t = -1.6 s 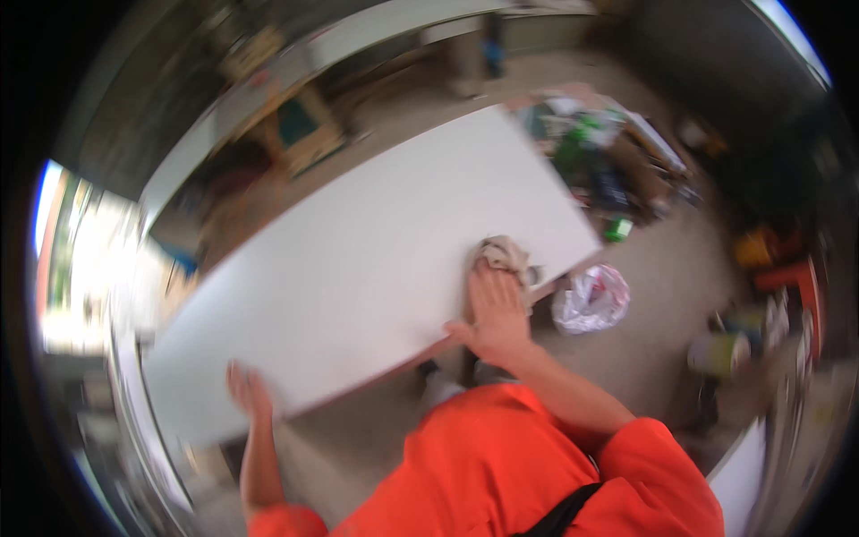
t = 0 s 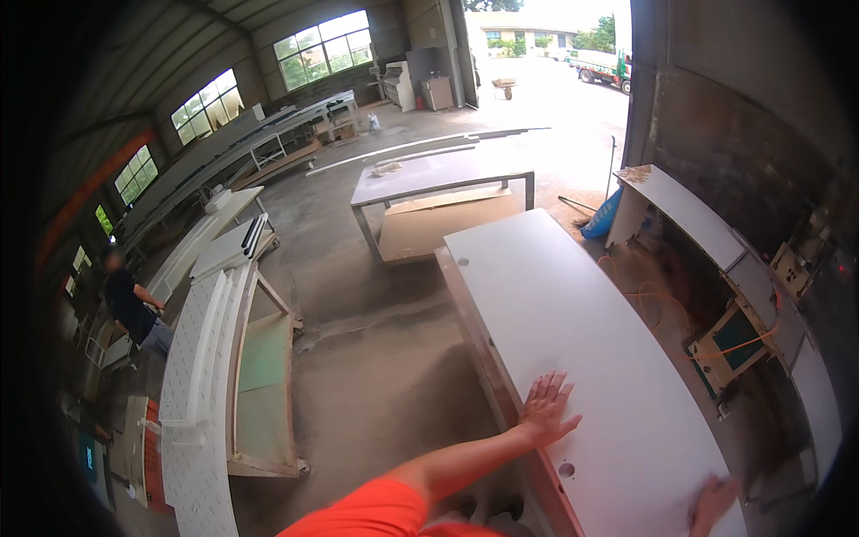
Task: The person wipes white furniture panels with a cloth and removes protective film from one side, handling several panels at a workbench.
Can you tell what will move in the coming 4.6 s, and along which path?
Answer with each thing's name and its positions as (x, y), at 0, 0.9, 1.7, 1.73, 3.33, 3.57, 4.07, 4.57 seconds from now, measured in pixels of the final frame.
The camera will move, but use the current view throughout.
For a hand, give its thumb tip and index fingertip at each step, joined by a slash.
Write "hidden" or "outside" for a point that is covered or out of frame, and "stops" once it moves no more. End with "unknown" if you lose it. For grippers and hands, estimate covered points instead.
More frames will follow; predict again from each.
beige wiping cloth: (711, 494) (724, 528) (573, 268) (577, 287) (601, 530) (600, 531) (654, 478) (552, 313)
long white panel with printed film on one side: (597, 362) (597, 362) (597, 362) (597, 362) (571, 403) (576, 400) (548, 409) (548, 409)
left hand: (578, 416)/(569, 382) (563, 423)/(561, 391) (490, 326)/(485, 302) (491, 322)/(486, 298) (500, 442)/(526, 421) (519, 445)/(541, 439) (482, 445)/(501, 440) (476, 441)/(490, 443)
right hand: (715, 483)/(733, 481) (725, 513)/(741, 519) (558, 261)/(581, 250) (572, 277)/(595, 265) outside/(609, 525) outside/(608, 526) (631, 474)/(664, 470) (542, 321)/(574, 308)

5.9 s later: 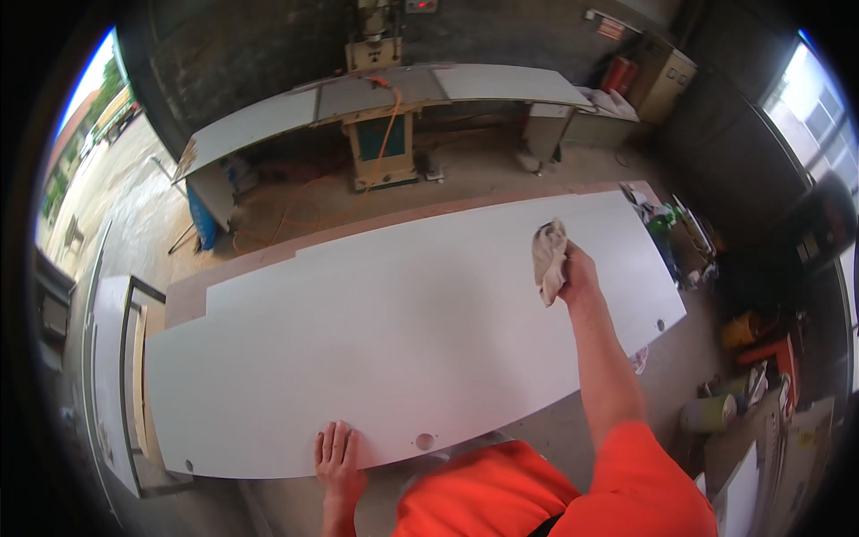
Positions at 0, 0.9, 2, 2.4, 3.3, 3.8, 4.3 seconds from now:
beige wiping cloth: (549, 259) (617, 251) (680, 212) (675, 213) (531, 222) (260, 287) (456, 234)
left hand: (352, 454)/(355, 435) (460, 431)/(442, 391) (445, 431)/(430, 397) (448, 430)/(434, 394) (437, 447)/(407, 414) (329, 464)/(302, 445) (318, 462)/(295, 446)
right hand: (563, 237)/(550, 236) (620, 246)/(612, 231) (675, 208)/(670, 223) (672, 211)/(665, 221) (507, 253)/(520, 218) (245, 338)/(253, 283) (434, 272)/(454, 232)

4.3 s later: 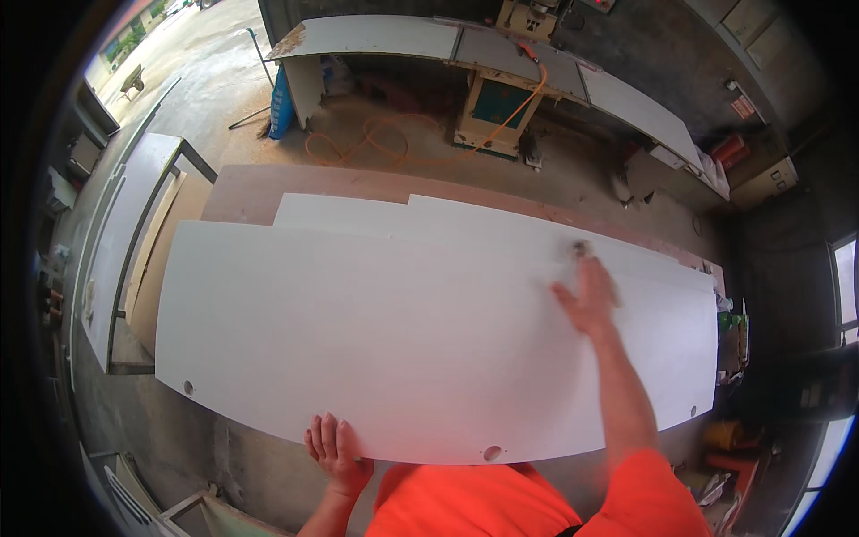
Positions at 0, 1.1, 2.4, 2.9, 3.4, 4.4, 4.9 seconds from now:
beige wiping cloth: (588, 263) (416, 234) (658, 271) (721, 308) (684, 285) (511, 269) (436, 415)
long white panel with printed film on one side: (403, 338) (403, 338) (403, 338) (403, 338) (403, 338) (403, 338) (336, 345)
left hand: (358, 442)/(341, 422) (345, 445)/(331, 426) (323, 427)/(309, 414) (303, 412)/(289, 395) (304, 403)/(284, 375) (320, 431)/(307, 410) (319, 418)/(317, 393)
right hand: (553, 290)/(585, 259) (371, 297)/(409, 228) (622, 287)/(650, 270) (691, 289)/(707, 291) (669, 291)/(687, 278) (450, 325)/(485, 265) (429, 460)/(423, 416)

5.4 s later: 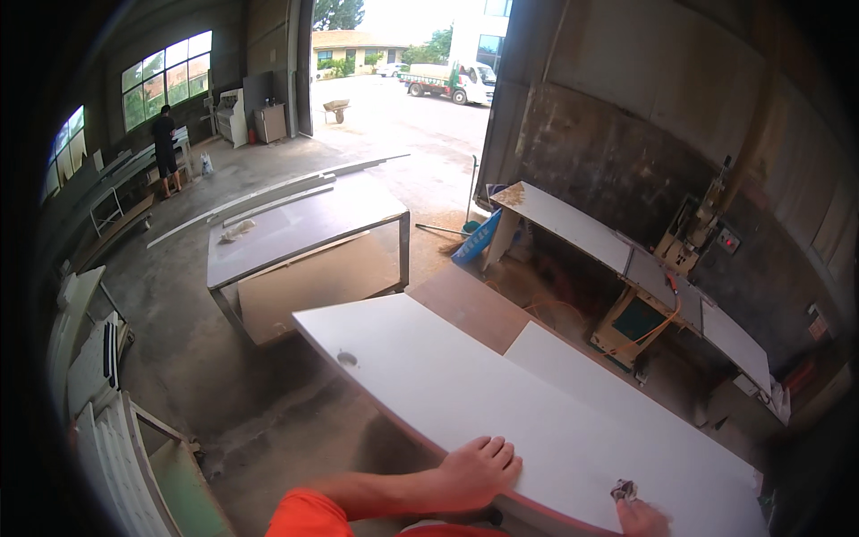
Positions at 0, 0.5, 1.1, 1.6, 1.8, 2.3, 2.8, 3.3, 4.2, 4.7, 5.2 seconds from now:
beige wiping cloth: (625, 494) (726, 361) (673, 304) (621, 350) (618, 332) (498, 317) (387, 321) (417, 294) (367, 402) (536, 467) (534, 464)
long white panel with printed film on one side: (537, 423) (563, 341) (581, 342) (547, 389) (532, 402) (495, 386) (478, 369) (477, 373) (455, 367) (492, 391) (564, 411)
left hand: (500, 473)/(510, 460) (590, 534)/(593, 522) (668, 399)/(674, 399) (382, 396)/(380, 401) (379, 405)/(380, 406) (347, 405)/(345, 399) (353, 409)/(350, 405) (353, 409)/(351, 405) (299, 401)/(348, 396) (334, 403)/(366, 405) (430, 429)/(435, 431)
right hand: (616, 525)/(622, 498) (710, 374)/(719, 371) (668, 301)/(680, 319) (623, 339)/(631, 351) (618, 331)/(621, 332) (470, 333)/(482, 310) (367, 335)/(378, 314) (371, 322)/(393, 294) (351, 454)/(347, 406) (504, 499)/(523, 459) (495, 479)/(526, 454)

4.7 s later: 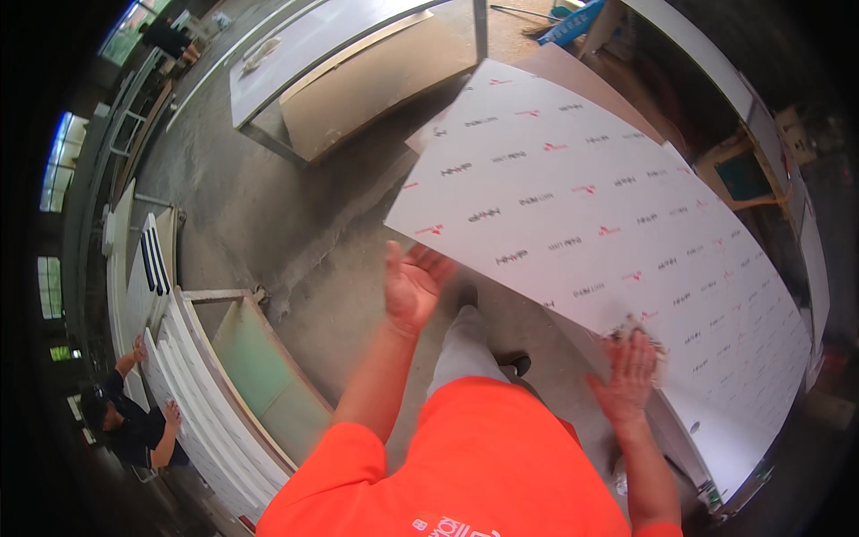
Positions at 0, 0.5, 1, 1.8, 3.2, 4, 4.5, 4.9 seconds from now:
beige wiping cloth: (636, 346) (636, 345) (698, 417) (673, 387) (760, 346) (769, 399) (769, 396) (724, 467)
long white panel with printed film on one side: (617, 242) (642, 260) (614, 253) (624, 277) (651, 330) stops
left hand: (389, 246)/(435, 240) (521, 276)/(527, 274) (477, 232)/(484, 233) (446, 201)/(456, 197) (742, 336)/(754, 316) stops
right hand: (590, 374)/(628, 336) (590, 357)/(632, 330) (688, 409)/(704, 403) (655, 383)/(676, 375) (765, 344)/(770, 339) (762, 388)/(770, 392) (762, 387)/(770, 390) (727, 473)/(727, 471)

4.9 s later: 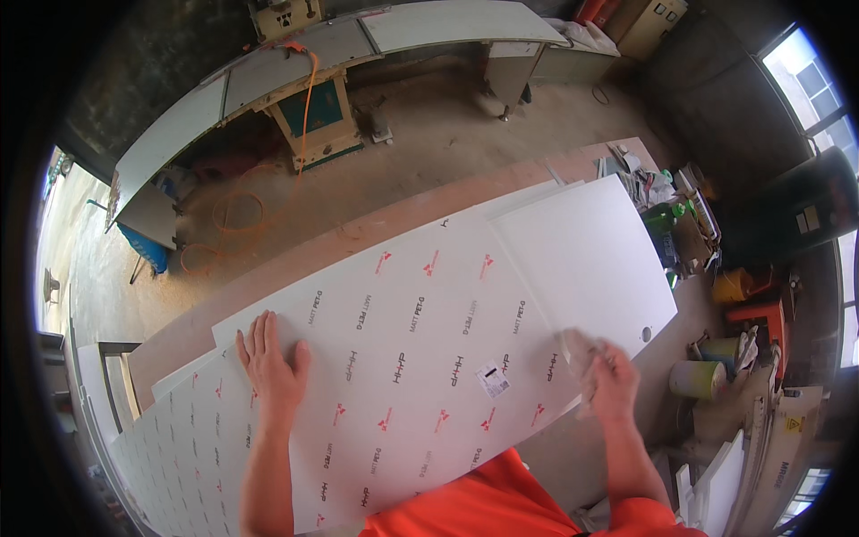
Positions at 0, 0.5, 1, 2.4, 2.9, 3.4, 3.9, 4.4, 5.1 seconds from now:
beige wiping cloth: (581, 362) (490, 257) (292, 322) hidden hidden hidden hidden hidden hidden
long white panel with printed film on one side: (338, 389) (338, 389) (286, 419) (232, 427) (225, 414) (208, 420) (211, 410) (192, 441) (179, 505)
left hand: (298, 345)/(269, 316) (303, 345)/(274, 321) (229, 521)/(215, 533) (233, 526)/(241, 516) (230, 516)/(241, 503) (227, 509)/(233, 495) (229, 509)/(238, 495) (226, 531)/(226, 517) outside
right hand: (594, 364)/(599, 346) (464, 296)/(488, 247) (285, 358)/(286, 305) (210, 381)/(199, 354) (225, 340)/(219, 318) (206, 353)/(223, 345) (210, 340)/(228, 345) (141, 433)/(159, 407) unknown

